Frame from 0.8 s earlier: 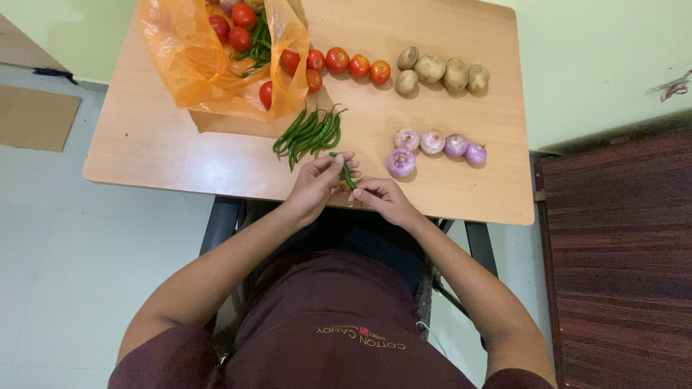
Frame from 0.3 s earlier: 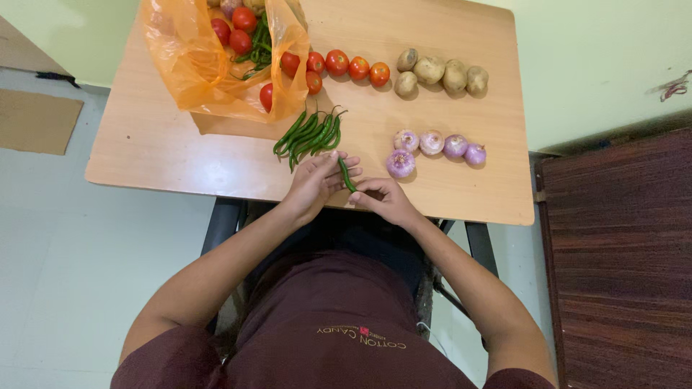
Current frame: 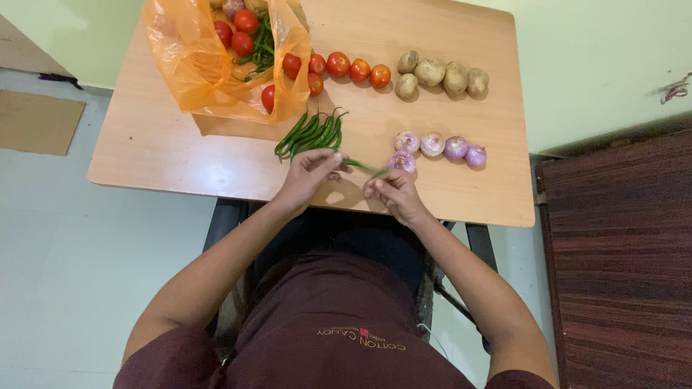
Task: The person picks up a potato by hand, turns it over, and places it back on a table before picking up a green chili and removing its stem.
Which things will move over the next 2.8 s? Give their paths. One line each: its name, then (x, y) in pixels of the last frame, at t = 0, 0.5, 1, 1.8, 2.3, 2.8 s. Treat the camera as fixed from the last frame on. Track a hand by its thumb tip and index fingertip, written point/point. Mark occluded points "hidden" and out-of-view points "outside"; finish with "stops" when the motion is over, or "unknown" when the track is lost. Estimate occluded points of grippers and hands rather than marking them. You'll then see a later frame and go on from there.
green chili: (362, 168) (381, 180) (372, 179) (356, 170) (347, 169) (350, 171)
left hand: (338, 159)/(347, 159) (352, 181)/(356, 179) (342, 186)/(346, 177) (337, 164)/(339, 155) (346, 172)/(349, 151) (341, 166)/(345, 159)
right hand: (377, 182)/(374, 184) (371, 178)/(363, 176) (370, 172)/(364, 181) (368, 176)/(359, 166) (361, 183)/(355, 179) (360, 183)/(354, 183)

